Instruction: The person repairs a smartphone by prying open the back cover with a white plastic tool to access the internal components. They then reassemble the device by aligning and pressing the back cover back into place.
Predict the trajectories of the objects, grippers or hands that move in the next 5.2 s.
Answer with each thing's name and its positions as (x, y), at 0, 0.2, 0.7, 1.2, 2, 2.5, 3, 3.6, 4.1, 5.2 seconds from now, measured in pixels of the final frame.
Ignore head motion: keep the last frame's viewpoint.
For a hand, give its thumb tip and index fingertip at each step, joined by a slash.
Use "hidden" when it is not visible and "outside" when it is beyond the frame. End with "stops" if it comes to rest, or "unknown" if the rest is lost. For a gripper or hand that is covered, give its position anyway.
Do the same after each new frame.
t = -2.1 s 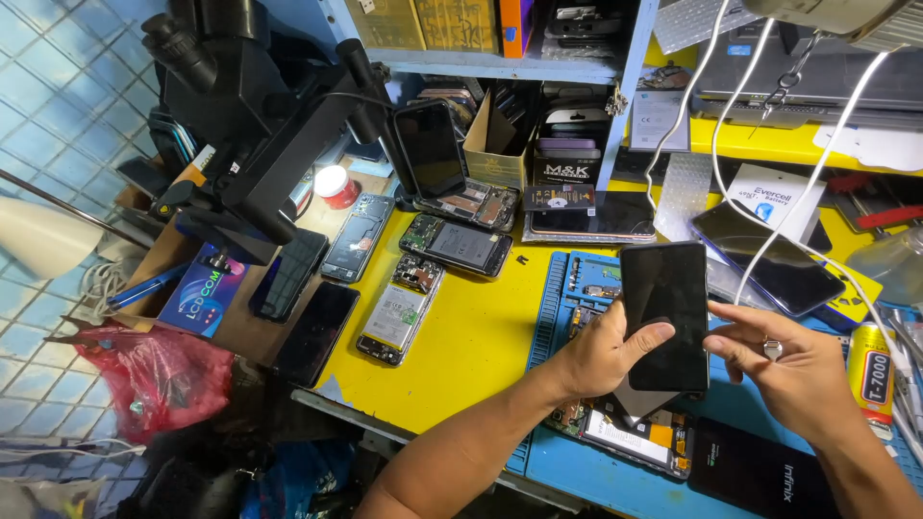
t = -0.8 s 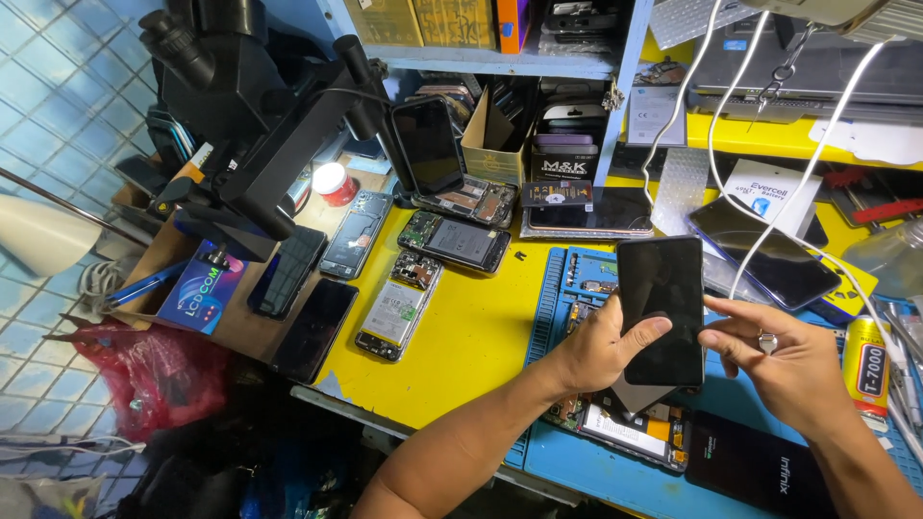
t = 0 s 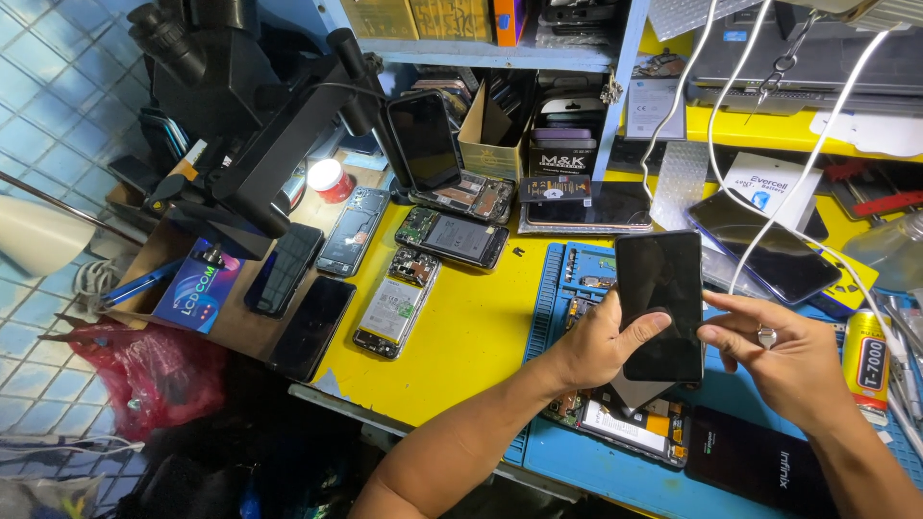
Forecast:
black smartphone with open back: (659, 306) (660, 306) (658, 305) (658, 306) (657, 307) (656, 305) (656, 302) (660, 313) (613, 277) (606, 280)
white charging cable: (805, 167) (805, 167) (805, 167) (805, 167) (805, 167) (805, 167) (805, 167) (851, 202) (893, 202) (868, 204)
left hand: (663, 314)/(660, 290) (662, 314)/(659, 305) (663, 318)/(644, 325) (660, 317)/(651, 309) (664, 317)/(655, 281) (668, 317)/(659, 307) (661, 332)/(659, 307) (689, 352)/(698, 324) (629, 290)/(647, 283) (637, 315)/(642, 290)
right hand: (705, 337)/(705, 296) (705, 338)/(704, 297) (705, 336)/(705, 297) (704, 337)/(704, 298) (697, 340)/(701, 302) (697, 343)/(705, 307) (701, 343)/(709, 308) (719, 313)/(747, 269) (701, 337)/(689, 328) (699, 340)/(684, 331)

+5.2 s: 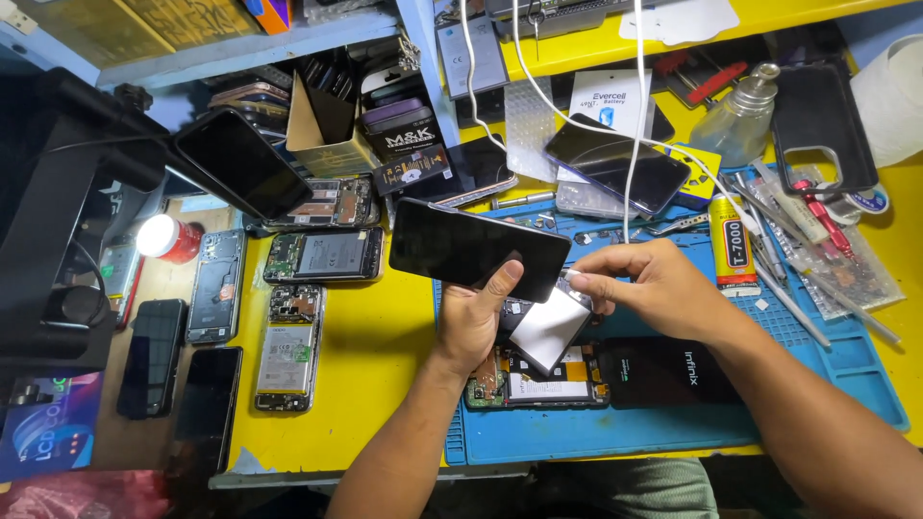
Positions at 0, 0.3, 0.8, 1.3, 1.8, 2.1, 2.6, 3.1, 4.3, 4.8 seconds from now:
white charging cable: (639, 127) (642, 119) (643, 129) (637, 128) (642, 122) (641, 113) (634, 104) (631, 97) (621, 92) (624, 94)
left hand: (518, 275)/(515, 249) (517, 272)/(516, 247) (519, 271)/(517, 244) (510, 268)/(512, 245) (521, 273)/(515, 247) (527, 273)/(522, 247) (532, 268)/(524, 239) (532, 279)/(539, 268) (525, 268)/(531, 260) (532, 268)/(528, 258)
right hand: (575, 284)/(561, 279) (576, 284)/(562, 279) (575, 279)/(555, 269) (576, 286)/(552, 275) (576, 282)/(552, 273) (573, 278)/(552, 271) (572, 278)/(553, 272) (576, 261)/(560, 251) stops

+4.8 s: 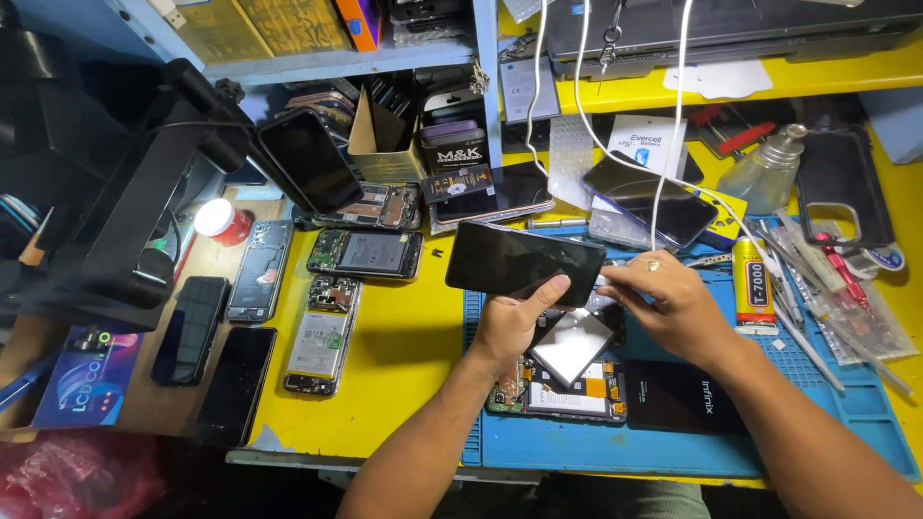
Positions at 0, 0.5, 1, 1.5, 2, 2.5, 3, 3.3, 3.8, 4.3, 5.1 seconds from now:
black smartphone with open back: (525, 264) (523, 264) (524, 264) (525, 262) (525, 260) (524, 262) (525, 266) (523, 262) (524, 265) (510, 271) (506, 267)
white charging cable: (675, 133) (674, 137) (675, 132) (675, 117) (676, 116) (676, 114) (679, 125) (675, 135) (676, 137) (679, 182) (677, 197)
left hand: (569, 282)/(564, 273) (571, 282)/(563, 268) (563, 283)/(560, 275) (562, 281)/(566, 268) (559, 278)/(562, 267) (560, 279)/(567, 271) (562, 283)/(566, 283) (558, 293)/(550, 276) (561, 289)/(557, 281) (550, 294)/(543, 275) (545, 298)/(541, 277)
right hand: (606, 287)/(599, 275) (606, 289)/(598, 278) (607, 290)/(599, 277) (606, 295)/(600, 276) (607, 296)/(601, 274) (606, 297)/(599, 276) (605, 297)/(601, 279) (607, 287)/(599, 277) (607, 290)/(599, 281) (623, 293)/(617, 284) (622, 292)/(618, 291)

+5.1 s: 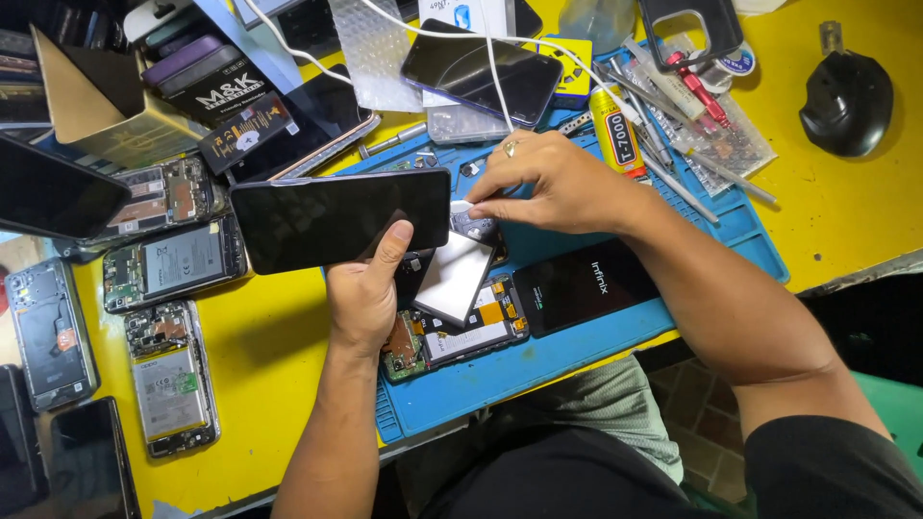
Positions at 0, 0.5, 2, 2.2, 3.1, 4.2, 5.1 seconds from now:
black smartphone with open back: (342, 219) (344, 222) (366, 205) (361, 203) (375, 217) (373, 216) (402, 228)
white charging cable: (492, 65) (494, 66) outside outside (493, 16) (500, 21) (503, 29)
left hand: (401, 237)/(390, 214) (402, 242)/(389, 215) (395, 229)/(408, 242) (391, 228)/(403, 222) (395, 228)/(401, 203) (382, 219)/(391, 201) (425, 252)/(432, 236)
right hand: (470, 208)/(465, 208) (470, 210)/(470, 212) (492, 203)/(486, 193) (491, 202)/(482, 192) (492, 212)/(482, 210) (488, 210)/(483, 211) (496, 208)/(489, 206)

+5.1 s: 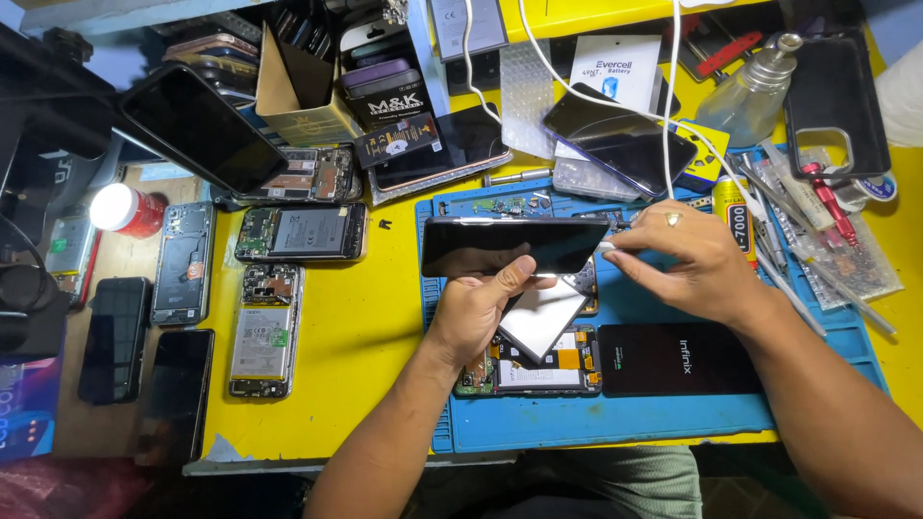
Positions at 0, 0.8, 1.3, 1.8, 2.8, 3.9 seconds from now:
black smartphone with open back: (513, 248) (507, 254) (508, 264) (507, 265) (516, 279) (502, 273)
white charging cable: (669, 101) (688, 104) (698, 108) (697, 110) (697, 130) (653, 124)
left hand: (528, 275)/(538, 262) (544, 291)/(479, 188) (545, 301)/(513, 199) (552, 306)/(527, 209) (555, 333)/(536, 237) (556, 318)/(452, 187)
right hand: (611, 252)/(607, 248) (609, 254)/(611, 250) (611, 262)/(617, 255) (611, 265)/(618, 255) (628, 289)/(637, 278) (607, 272)/(610, 255)

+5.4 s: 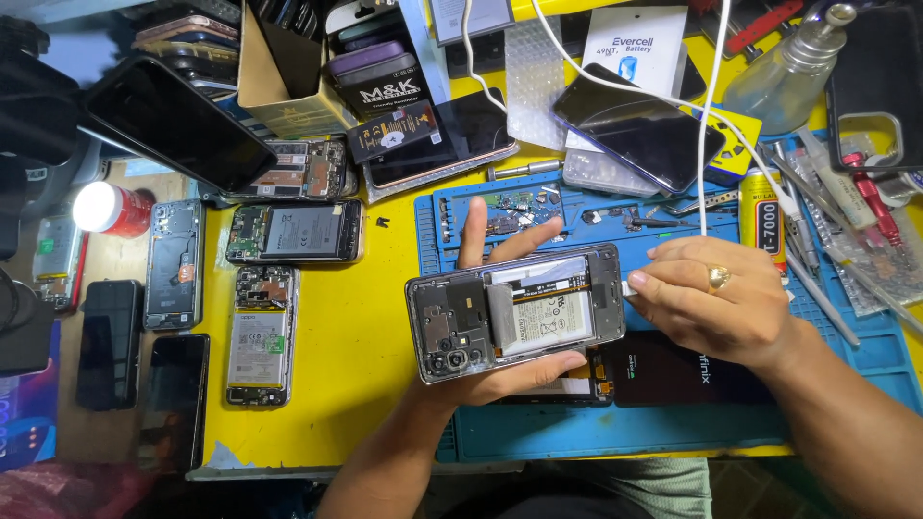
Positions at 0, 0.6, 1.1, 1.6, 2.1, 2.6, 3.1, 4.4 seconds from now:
black smartphone with open back: (516, 311) (514, 253) (515, 246) (511, 242) (513, 250) (509, 242) (494, 249) (506, 247)
white charging cable: (704, 118) (670, 114) (677, 90) (669, 111) (683, 65) (689, 47) (700, 76) (703, 95)
left hand: (578, 358)/(477, 205) (531, 286)/(523, 264) (534, 275)/(542, 260) (529, 267)/(537, 266) (532, 276)/(537, 264) (531, 265)/(540, 268) (512, 269)/(523, 245) (510, 267)/(525, 235)
right hand: (629, 296)/(634, 282) (609, 290)/(616, 286) (605, 282)/(610, 273) (614, 268)/(612, 248) (614, 277)/(616, 261) (607, 274)/(609, 257) (629, 259)/(623, 258) (635, 254)/(630, 250)

